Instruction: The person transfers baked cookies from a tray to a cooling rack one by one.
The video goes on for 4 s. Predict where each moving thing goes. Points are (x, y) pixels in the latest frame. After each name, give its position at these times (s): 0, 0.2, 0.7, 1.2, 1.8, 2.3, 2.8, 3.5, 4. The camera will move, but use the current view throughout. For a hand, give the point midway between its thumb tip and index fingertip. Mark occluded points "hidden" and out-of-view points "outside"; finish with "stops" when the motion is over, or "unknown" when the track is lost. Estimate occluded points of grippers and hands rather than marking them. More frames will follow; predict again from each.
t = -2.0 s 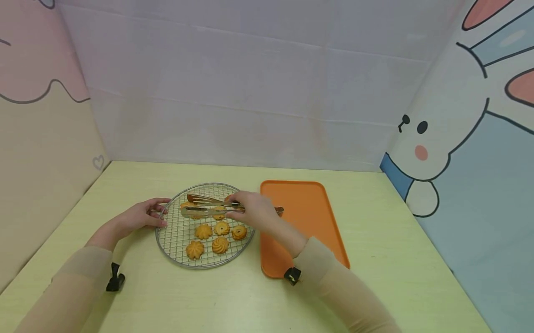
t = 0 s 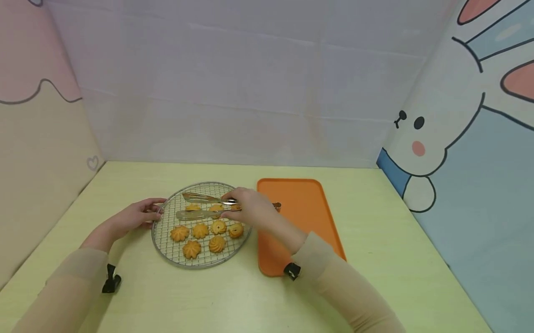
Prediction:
metal tongs: (224, 205) (233, 198) (264, 184) (303, 175) (343, 175) (353, 185) (356, 194) stops
right hand: (220, 209) (229, 202) (261, 186) (297, 176) (335, 176) (348, 185) (350, 194) (354, 199) (356, 197)

